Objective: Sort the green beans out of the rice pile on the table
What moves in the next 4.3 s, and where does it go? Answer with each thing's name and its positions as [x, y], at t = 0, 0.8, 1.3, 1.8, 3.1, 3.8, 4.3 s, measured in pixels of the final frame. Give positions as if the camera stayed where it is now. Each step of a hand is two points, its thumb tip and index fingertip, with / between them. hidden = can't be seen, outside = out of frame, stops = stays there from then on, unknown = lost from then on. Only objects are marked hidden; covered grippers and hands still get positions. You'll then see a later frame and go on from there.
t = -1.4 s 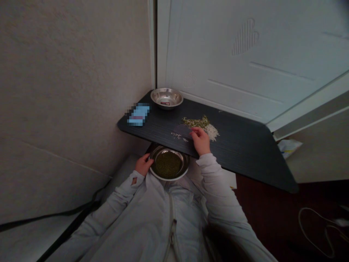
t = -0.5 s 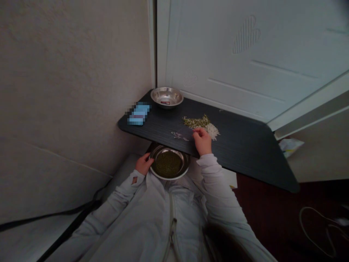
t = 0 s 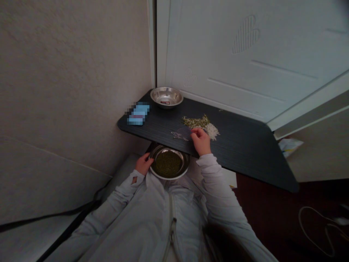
clear plastic scraper: [184, 133] [181, 134] [178, 140] [172, 133] [202, 139] [201, 144] [199, 143]
right hand: [193, 135]/[191, 131] [191, 136]/[188, 134] [188, 145]/[185, 143] [178, 139]/[175, 133] [207, 145]/[205, 141] [210, 155]/[208, 149] [207, 156]/[203, 149]

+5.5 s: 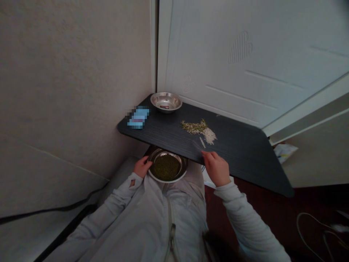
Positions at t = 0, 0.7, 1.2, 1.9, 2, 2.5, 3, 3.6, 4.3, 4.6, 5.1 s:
clear plastic scraper: [198, 146] [207, 137] [211, 133] [189, 129] [187, 129] [185, 132] [186, 133] [199, 155] [193, 146] [182, 148] [177, 135]
right hand: [205, 158]/[202, 153] [214, 146]/[212, 143] [218, 133]/[218, 131] [196, 132]/[194, 129] [195, 132]/[193, 129] [192, 133]/[190, 131] [195, 134]/[193, 132] [207, 161]/[206, 157] [201, 149]/[199, 146] [190, 153]/[188, 149] [185, 138]/[184, 135]

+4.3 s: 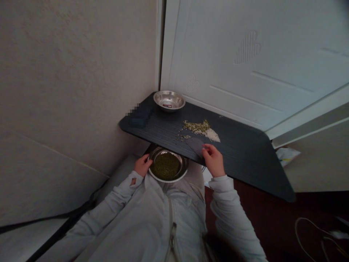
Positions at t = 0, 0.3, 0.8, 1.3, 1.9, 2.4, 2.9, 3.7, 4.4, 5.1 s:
steel bowl of green beans: [167, 164] [167, 162] [167, 163] [167, 162] [167, 162] [166, 162] [167, 165] [164, 174] stops
clear plastic scraper: [195, 146] [184, 148] [180, 135] [177, 137] [173, 143] [172, 144] [178, 145] [173, 173] stops
left hand: [151, 160]/[154, 156] [150, 160]/[152, 155] [150, 160]/[151, 155] [150, 160]/[151, 156] [150, 160]/[151, 155] [150, 160]/[151, 155] [151, 161]/[152, 154] [140, 158]/[142, 151] [149, 106]/[142, 104] [153, 174]/[152, 164]
right hand: [204, 150]/[202, 146] [193, 153]/[191, 149] [188, 138]/[187, 135] [185, 141]/[183, 137] [182, 144]/[180, 141] [181, 146]/[179, 144] [187, 151]/[186, 149] [182, 178]/[179, 176] [184, 178]/[180, 177] [184, 174]/[181, 175]

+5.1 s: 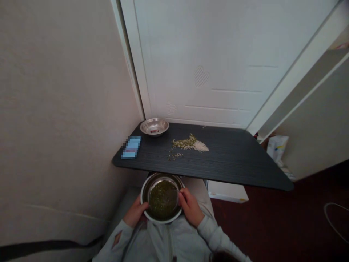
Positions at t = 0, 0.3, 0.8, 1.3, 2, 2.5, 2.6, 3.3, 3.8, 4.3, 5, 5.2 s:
steel bowl of green beans: [162, 198] [161, 193] [166, 189] stops
clear plastic scraper: [171, 196] [182, 176] [178, 151] [175, 155] [174, 158] [173, 159] [173, 160] [176, 160] [175, 159] [173, 159] [168, 163] [165, 165]
left hand: [151, 204]/[150, 193] [150, 202]/[151, 191] [154, 196]/[154, 184] [155, 196]/[156, 186] stops
right hand: [180, 195]/[178, 196] [191, 174]/[191, 175] [185, 152]/[185, 148] [182, 156]/[182, 153] [181, 158]/[181, 155] [182, 158]/[181, 156] [182, 159]/[180, 157] [183, 158]/[182, 156] [183, 159]/[181, 157] [182, 159]/[182, 156] [176, 162]/[175, 160] [173, 162]/[172, 160]

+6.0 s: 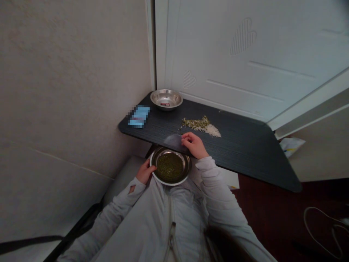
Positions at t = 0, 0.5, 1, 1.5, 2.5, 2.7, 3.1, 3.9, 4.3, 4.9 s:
clear plastic scraper: [173, 141] [190, 132] [188, 133] [185, 134] [181, 136] [180, 136] stops
right hand: [183, 141]/[183, 139] [200, 133]/[199, 131] [197, 134]/[197, 132] [194, 134]/[194, 132] [189, 136]/[189, 134] [189, 137]/[189, 135] [188, 138]/[188, 136] stops

